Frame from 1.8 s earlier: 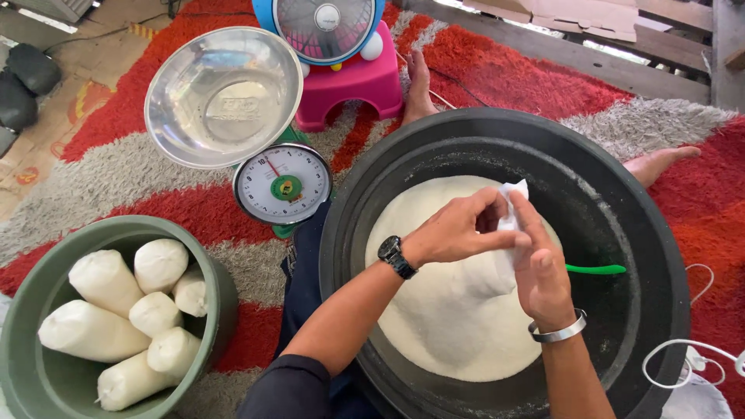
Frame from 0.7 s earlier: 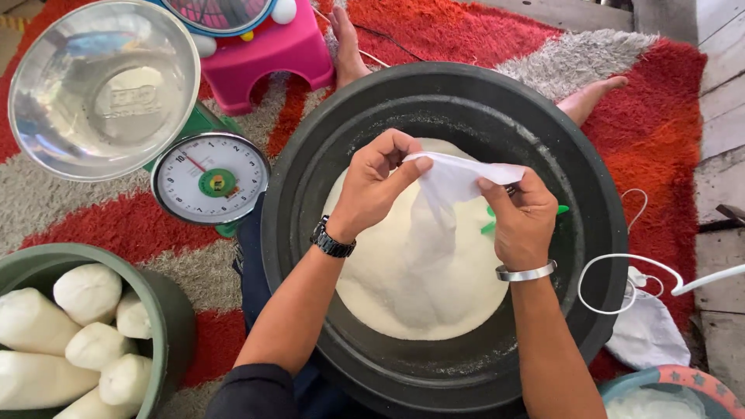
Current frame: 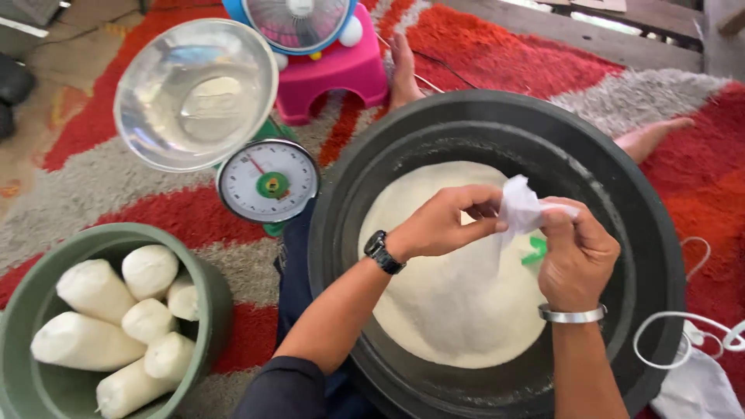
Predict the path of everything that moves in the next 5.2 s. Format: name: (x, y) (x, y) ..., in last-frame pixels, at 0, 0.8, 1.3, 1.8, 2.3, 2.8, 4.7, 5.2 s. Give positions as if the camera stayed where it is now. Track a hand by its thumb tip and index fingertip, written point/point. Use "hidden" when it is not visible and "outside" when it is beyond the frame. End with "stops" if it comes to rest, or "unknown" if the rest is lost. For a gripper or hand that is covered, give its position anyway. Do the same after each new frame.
empty translucent plastic bag: (510, 221) (501, 216) (525, 209) (552, 208) (544, 215) (461, 230) hidden hidden
left hand: (498, 230)/(503, 212) (489, 218)/(487, 208) (472, 240)/(495, 201) (466, 217)/(465, 208) (453, 189)/(459, 185) (469, 230)/(476, 198) (470, 227)/(469, 222) (468, 221)/(477, 214)
right hand: (551, 211)/(542, 208) (495, 233)/(498, 224) (517, 228)/(518, 214) (534, 216)/(532, 212) (530, 216)/(525, 207) (475, 237)/(464, 208) unknown

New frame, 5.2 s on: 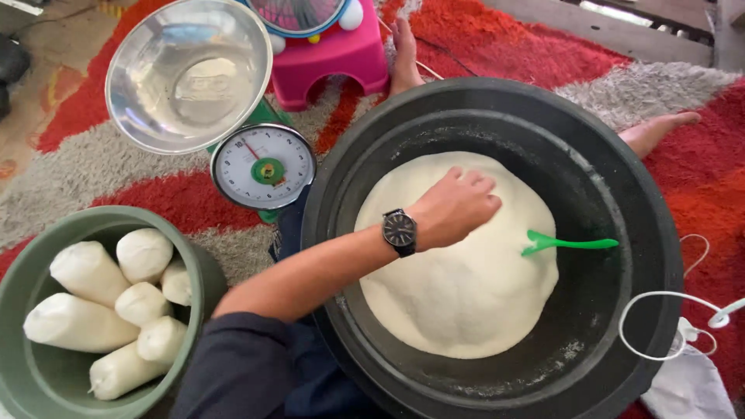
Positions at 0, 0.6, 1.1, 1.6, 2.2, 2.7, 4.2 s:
plastic bag of white sugar: (77, 325) (77, 325) (77, 325) (81, 304) (65, 310) (142, 225) (504, 222)
left hand: (472, 212)/(481, 205) (462, 228)/(478, 217) (309, 196)/(307, 174) (100, 293)/(45, 286) (62, 292)/(6, 290) (155, 243)/(89, 184) (508, 199)/(516, 191)

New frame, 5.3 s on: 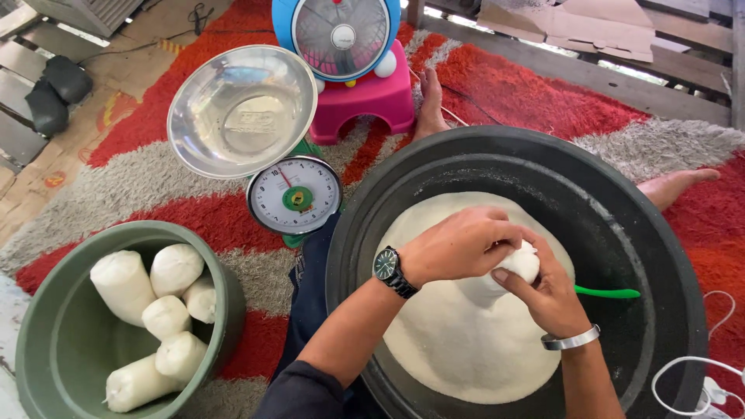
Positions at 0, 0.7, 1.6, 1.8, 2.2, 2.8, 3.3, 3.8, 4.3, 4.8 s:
plastic bag of white sugar: (505, 268) (500, 275) (502, 284) (499, 283) (507, 280) (506, 279) (503, 285) (512, 277) stops
left hand: (506, 249)/(509, 249) (515, 244)/(518, 237) (522, 260)/(526, 256) (520, 261)/(523, 255) (515, 265)/(511, 260) (514, 264)/(515, 258) (519, 265)/(522, 260) (524, 259)/(521, 254) stops
right hand: (498, 277)/(511, 231) (531, 260)/(537, 251) (536, 265)/(540, 253) (533, 264)/(537, 256) (526, 276)/(531, 260) (526, 268)/(532, 266) (528, 269)/(534, 270) (530, 264)/(537, 262) (534, 263)/(537, 258) (536, 263)/(541, 262)

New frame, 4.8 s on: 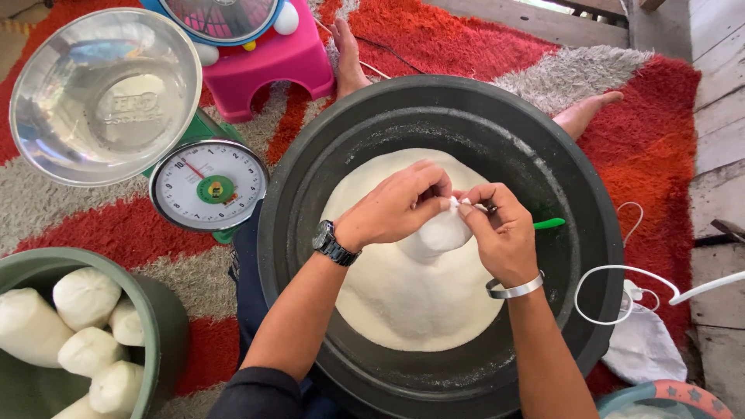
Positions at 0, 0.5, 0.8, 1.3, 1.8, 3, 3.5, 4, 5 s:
left hand: (447, 204)/(442, 199) (439, 198)/(439, 194) (436, 193)/(437, 191) (431, 204)/(449, 203) (430, 200)/(428, 201) (433, 196)/(438, 198) (435, 212)/(444, 200) (443, 209)/(448, 190) (447, 224)/(447, 174)
right hand: (462, 207)/(466, 206) (465, 205)/(467, 204) (451, 216)/(471, 211) (448, 223)/(459, 218) (453, 216)/(465, 221) (465, 209)/(467, 205) (463, 214)/(463, 203) (473, 212)/(479, 214) (488, 206)/(502, 207)

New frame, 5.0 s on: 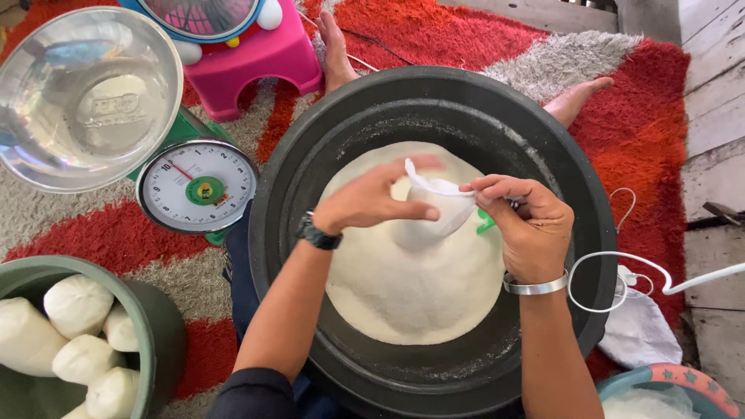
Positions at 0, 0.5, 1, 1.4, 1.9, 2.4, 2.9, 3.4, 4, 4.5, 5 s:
plastic bag of white sugar: (434, 213) (433, 215) (437, 209) (444, 197) (461, 203) (484, 171) (478, 157) (505, 154) (521, 158) stops
left hand: (435, 217)/(434, 165) (438, 193)/(451, 183) (427, 184)/(440, 171) (429, 172)/(437, 125) (491, 176)/(482, 175) (518, 132)/(527, 116) (434, 150)/(440, 143) (409, 161)/(411, 154) (410, 178)/(414, 173) stops
right hand: (475, 196)/(489, 197) (459, 198)/(465, 188) (494, 190)/(501, 178) (485, 165)/(494, 149) (498, 149)/(514, 135) (497, 169)/(446, 211) (543, 153)/(506, 153) (560, 147)/(582, 141) (578, 158)/(599, 144) (581, 161)/(597, 147) (585, 160)/(600, 148)

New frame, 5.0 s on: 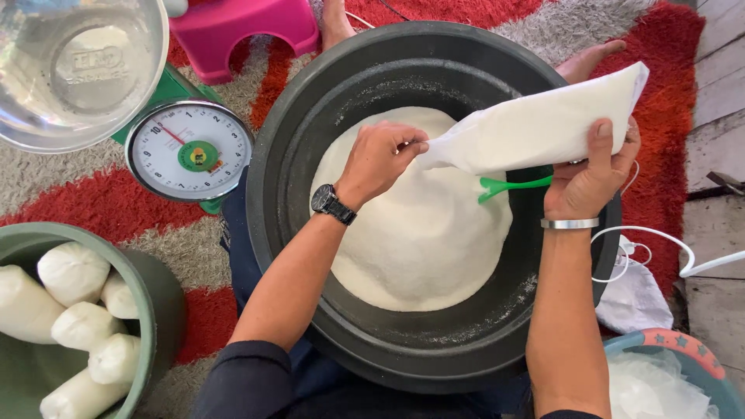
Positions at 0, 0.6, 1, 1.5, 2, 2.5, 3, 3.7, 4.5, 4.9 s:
plastic bag of white sugar: (540, 127) (543, 128) (542, 132) (542, 132) (543, 132) (554, 133) (543, 143) (539, 129) (533, 116) (525, 121)
left hand: (420, 149)/(422, 143) (422, 153)/(425, 146) (426, 159)/(429, 155) (426, 162)/(430, 165) (423, 166)/(427, 159) (433, 163)/(436, 166) (433, 167)/(434, 168) (425, 164)/(429, 161) (413, 161)/(418, 155) (409, 164)/(413, 161)
right hand: (604, 127)/(620, 114) (610, 130)/(625, 117) (615, 129)/(625, 121) (611, 127)/(622, 117) (611, 132)/(623, 121) (630, 130)/(642, 117) (626, 132)/(635, 123) (626, 93)/(637, 92) (624, 59)/(646, 61) (629, 66)/(648, 60)

